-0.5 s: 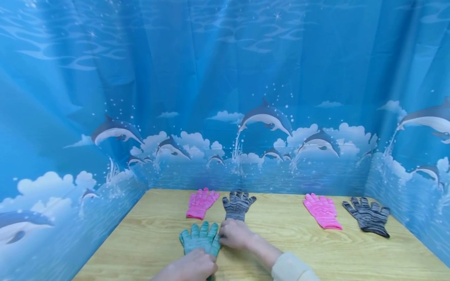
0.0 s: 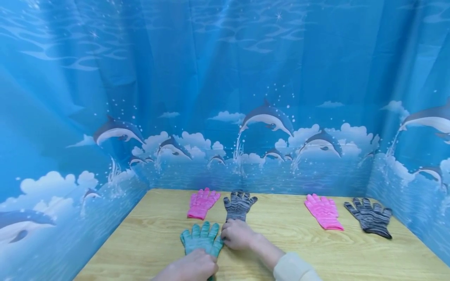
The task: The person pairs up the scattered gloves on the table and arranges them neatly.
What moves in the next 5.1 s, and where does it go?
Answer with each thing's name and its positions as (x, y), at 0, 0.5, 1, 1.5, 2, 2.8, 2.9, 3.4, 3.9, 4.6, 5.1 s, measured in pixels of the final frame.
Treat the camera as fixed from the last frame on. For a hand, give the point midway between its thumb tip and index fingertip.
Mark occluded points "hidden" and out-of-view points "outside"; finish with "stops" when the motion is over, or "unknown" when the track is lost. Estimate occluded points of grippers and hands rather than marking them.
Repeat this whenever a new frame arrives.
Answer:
green knit glove: (201, 243) (203, 238) (201, 251) (194, 250) (199, 252) stops
right hand: (221, 241) (218, 240) (215, 244) (195, 262) (214, 252) (216, 229) (216, 230) (217, 225) (214, 229) (211, 237) (207, 237)

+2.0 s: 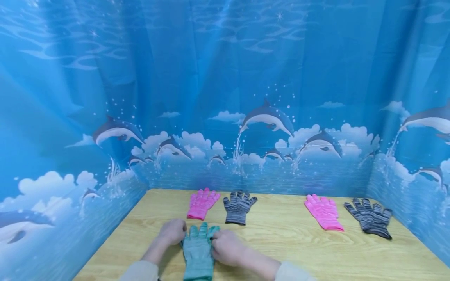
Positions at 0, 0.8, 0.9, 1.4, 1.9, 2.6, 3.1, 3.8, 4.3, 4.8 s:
right hand: (214, 253) (216, 230) (216, 230) (217, 226) (214, 229) (211, 238) (207, 238) (201, 240) (194, 250) (194, 251)

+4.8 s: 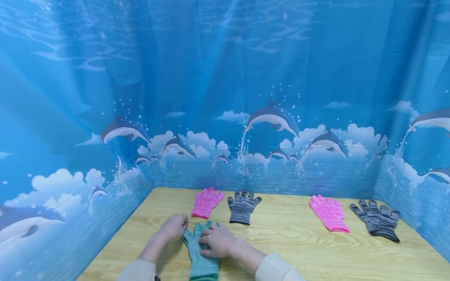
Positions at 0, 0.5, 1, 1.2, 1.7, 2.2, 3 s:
left hand: (184, 228) (183, 232) (186, 240) (184, 242) (182, 242) (187, 245) (187, 243)
right hand: (198, 249) (198, 249) (198, 248) (198, 249) (198, 249) (198, 265) outside

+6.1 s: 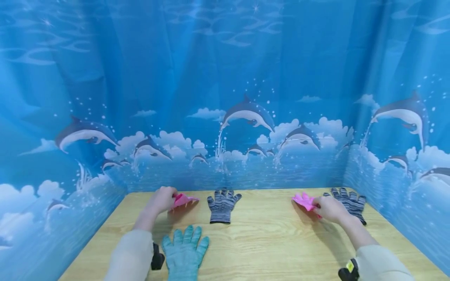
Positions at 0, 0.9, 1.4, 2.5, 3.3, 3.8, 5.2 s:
pink knit glove: hidden (207, 191) (227, 200) (256, 229) (252, 240) (251, 245) (251, 250)
pink knit glove: (307, 203) (314, 199) (312, 198) (311, 200) (303, 203) (301, 204) (273, 214)
right hand: (313, 212) (322, 197) (320, 197) (317, 198) (311, 200) (309, 202) (282, 215)

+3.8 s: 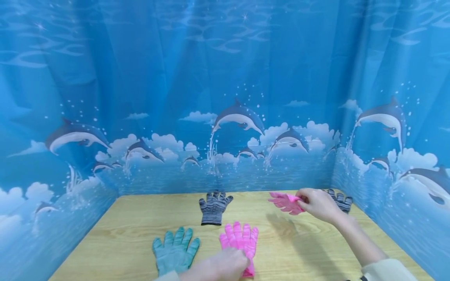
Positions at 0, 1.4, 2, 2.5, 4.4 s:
pink knit glove: (288, 203) (261, 213) (245, 216) (243, 224) (239, 245)
right hand: (296, 202) (270, 214) (255, 213) (251, 219) (240, 269)

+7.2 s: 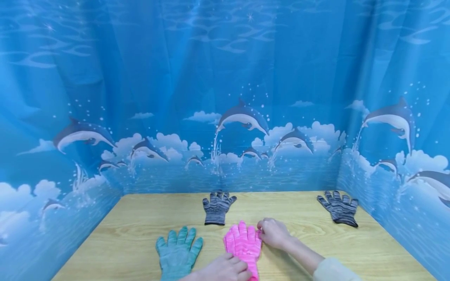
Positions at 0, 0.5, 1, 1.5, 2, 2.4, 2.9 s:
right hand: (259, 233) (259, 232) (258, 234) (259, 234) (260, 230) (260, 236) (251, 228)

